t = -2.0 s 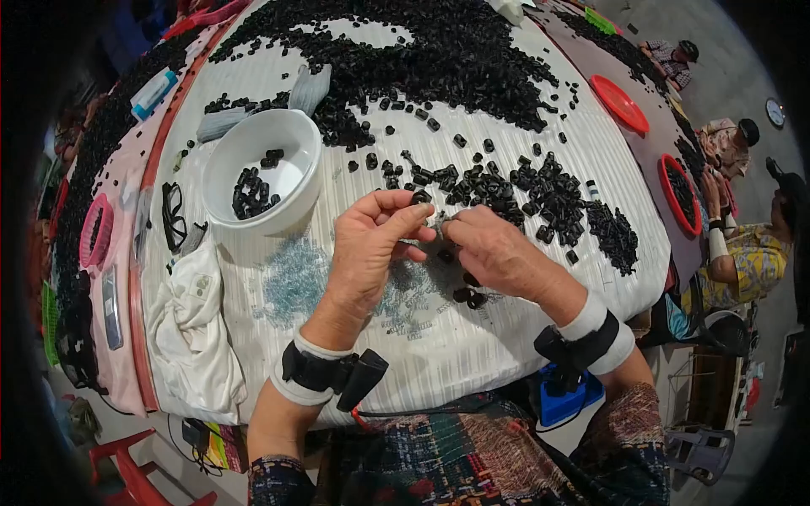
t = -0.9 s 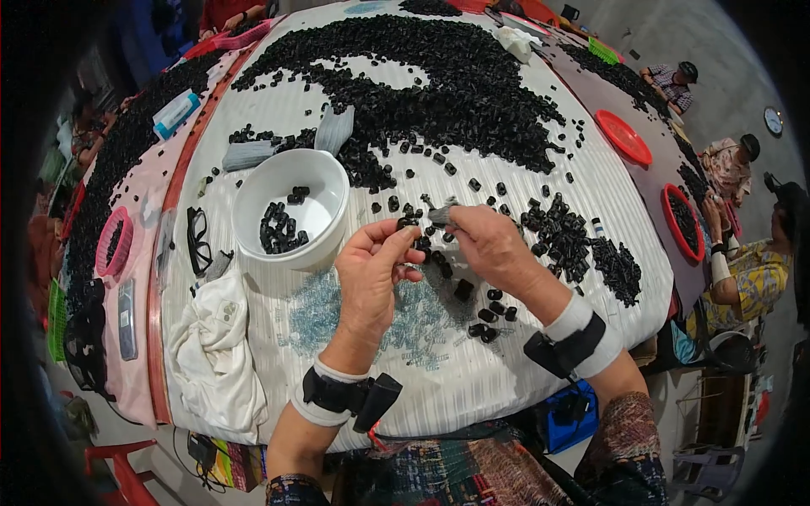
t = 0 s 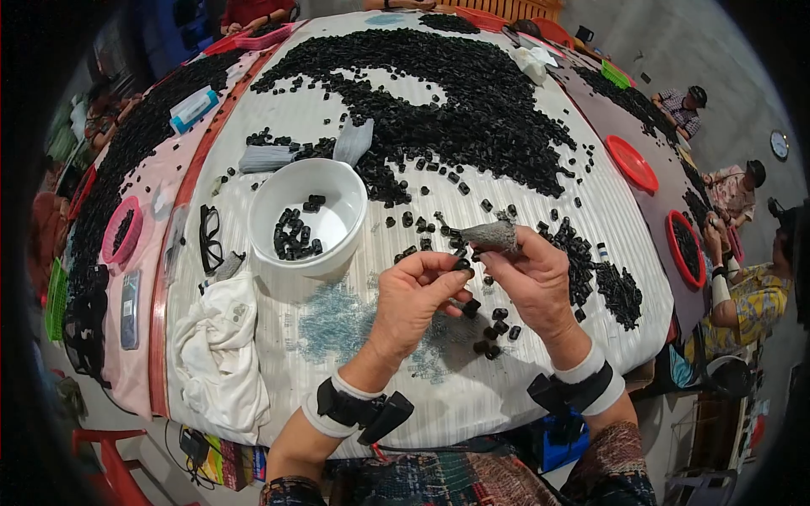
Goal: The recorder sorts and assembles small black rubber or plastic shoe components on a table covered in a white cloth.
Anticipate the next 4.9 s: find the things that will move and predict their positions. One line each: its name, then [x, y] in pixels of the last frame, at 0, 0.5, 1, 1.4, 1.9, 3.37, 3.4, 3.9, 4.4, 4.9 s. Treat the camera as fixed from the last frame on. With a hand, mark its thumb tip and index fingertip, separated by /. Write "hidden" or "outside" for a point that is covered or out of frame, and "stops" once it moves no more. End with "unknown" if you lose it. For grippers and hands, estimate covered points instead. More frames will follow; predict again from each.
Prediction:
small black plastic cap: [462, 264] [465, 272] [471, 278] [466, 279] [459, 273] [452, 255] [444, 247] [307, 201] hidden hidden
left hand: [460, 274]/[457, 263] [464, 282]/[462, 272] [468, 285]/[467, 277] [463, 284]/[464, 280] [453, 276]/[456, 276] [446, 264]/[450, 264] [438, 254]/[442, 251] [296, 204]/[305, 199] [406, 236]/[407, 231] [454, 269]/[454, 265]
right hand: [486, 257]/[481, 235] [479, 267]/[478, 252] [489, 275]/[489, 265] [480, 280]/[480, 269] [453, 300]/[468, 270] [493, 276]/[501, 260] [503, 267]/[509, 250] [493, 275]/[487, 267] [467, 286]/[461, 264] [473, 264]/[472, 246]

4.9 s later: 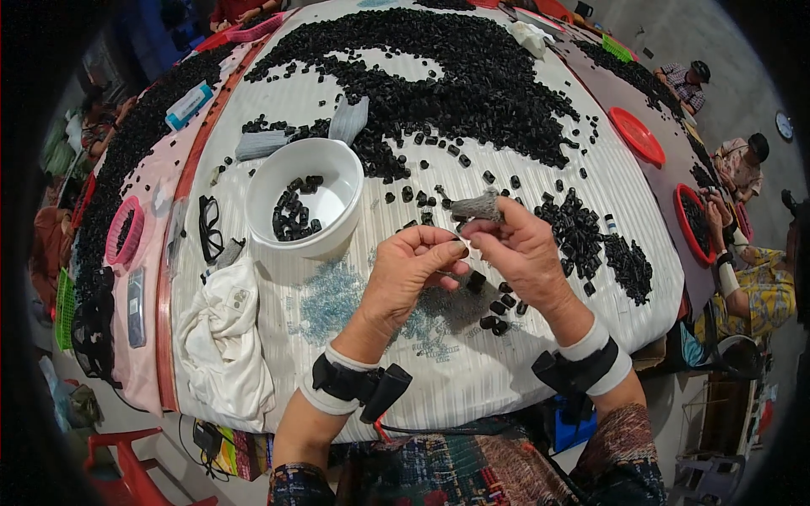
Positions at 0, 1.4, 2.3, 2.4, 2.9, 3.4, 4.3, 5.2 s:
small black plastic cap: hidden [447, 234] hidden hidden hidden hidden hidden [472, 251]
left hand: [455, 242]/[455, 239] [446, 239]/[446, 231] [474, 262]/[467, 259] [473, 261]/[468, 259] [471, 267]/[471, 273] [476, 272]/[471, 288] [464, 265]/[466, 264] [472, 264]/[470, 247]
right hand: [475, 236]/[473, 218] [507, 258]/[498, 246] [477, 240]/[472, 224] [476, 243]/[471, 226] [470, 247]/[472, 239] [482, 266]/[470, 247] [495, 252]/[490, 235] [494, 244]/[492, 223]

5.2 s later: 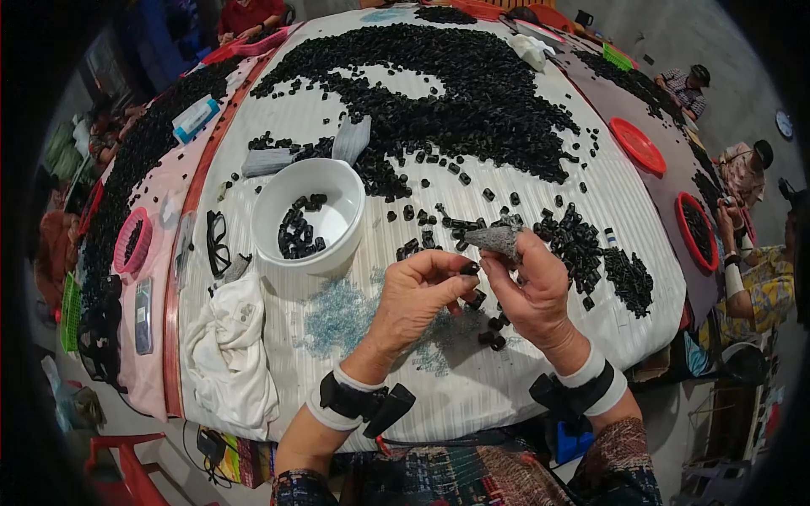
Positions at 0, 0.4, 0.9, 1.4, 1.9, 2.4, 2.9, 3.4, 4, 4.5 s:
small black plastic cap: [470, 268] [468, 268] [469, 268] [469, 265] [448, 249] [453, 255] [468, 269] stops
left hand: [469, 281]/[467, 264] [467, 279]/[467, 266] [469, 279]/[468, 268] [471, 279]/[468, 269] [446, 258]/[444, 249] [453, 264]/[449, 253] [468, 276]/[465, 267] stops
right hand: [490, 261]/[488, 241] [485, 264]/[486, 252] [488, 267]/[493, 264] [495, 266]/[488, 254] [507, 264]/[499, 254] [505, 267]/[496, 252] [500, 271]/[492, 244] [506, 263]/[497, 240] [499, 261]/[488, 244] [496, 262]/[488, 243]

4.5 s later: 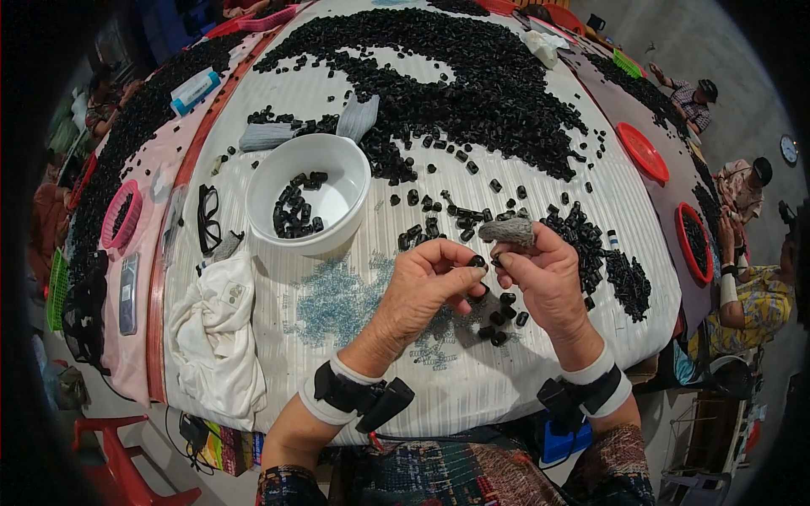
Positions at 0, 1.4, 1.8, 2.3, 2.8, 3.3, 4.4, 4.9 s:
small black plastic cap: [477, 262] [481, 259] [481, 263] [471, 262] [469, 260] [472, 266] [464, 244] [327, 169]
left hand: [479, 270]/[475, 264] [479, 269]/[476, 256] [479, 272]/[477, 262] [471, 269]/[471, 264] [461, 262]/[467, 264] [467, 269]/[470, 272] [465, 256]/[466, 256] [320, 172]/[324, 175]
right hand: [505, 255]/[497, 234] [500, 254]/[502, 236] [497, 261]/[503, 252] [487, 267]/[489, 259] [462, 291]/[476, 255] [471, 291]/[483, 273] [501, 264]/[505, 232] [489, 241]/[482, 220]

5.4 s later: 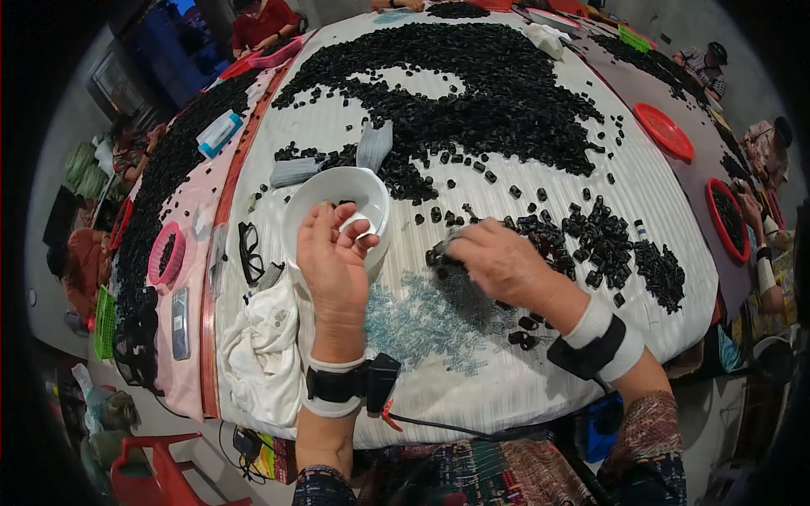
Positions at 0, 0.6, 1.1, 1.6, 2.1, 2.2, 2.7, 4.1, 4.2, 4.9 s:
small black plastic cap: hidden hidden hidden hidden hidden hidden hidden [436, 252] [438, 252] [459, 265]
left hand: [321, 209]/[331, 205] [399, 237]/[401, 238] [405, 240]/[405, 240] [409, 240]/[409, 240] [425, 248]/[428, 252] [425, 250]/[428, 252] [428, 254]/[427, 253] [431, 254]/[432, 245] [433, 255]/[433, 246] [454, 271]/[462, 258]
right hand: [477, 261]/[462, 251] [495, 268]/[482, 254] [474, 280]/[462, 273] [488, 260]/[482, 252] [477, 262]/[461, 246] [487, 264]/[469, 246] [477, 246]/[470, 229] [490, 258]/[478, 248] stops

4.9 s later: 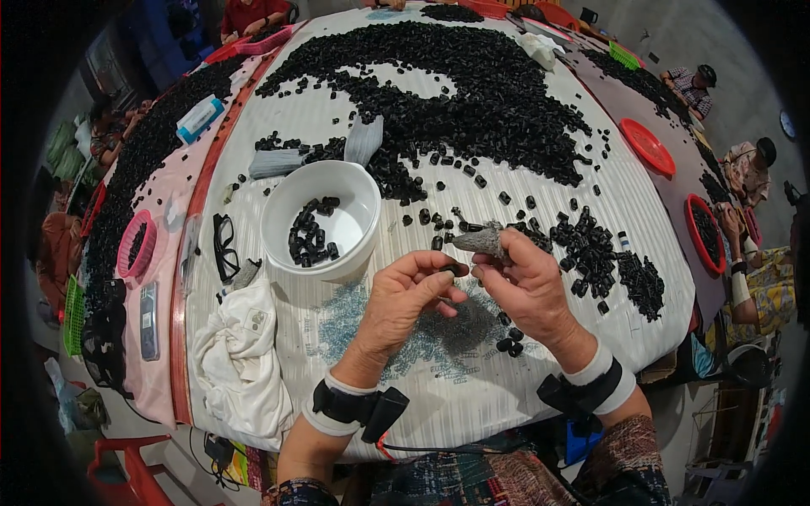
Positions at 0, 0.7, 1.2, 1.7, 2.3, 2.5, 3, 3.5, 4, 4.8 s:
small black plastic cap: [451, 269] [444, 268] [455, 276] [458, 276] [461, 274] [461, 274] [461, 275] [447, 263] [449, 266] [471, 283]
left hand: [446, 275]/[453, 262] [444, 276]/[446, 263] [458, 287]/[454, 277] [459, 288]/[454, 276] [460, 286]/[457, 272] [458, 284]/[457, 271] [459, 283]/[458, 272] [445, 273]/[443, 262] [448, 275]/[446, 265] [470, 293]/[469, 285]
right hand: [482, 266]/[476, 249] [483, 268]/[479, 255] [477, 280]/[473, 265] [479, 279]/[475, 263] [483, 276]/[482, 267] [479, 274]/[480, 259] [486, 282]/[482, 267] [531, 274]/[529, 269] [510, 267]/[502, 257] [485, 276]/[491, 262]

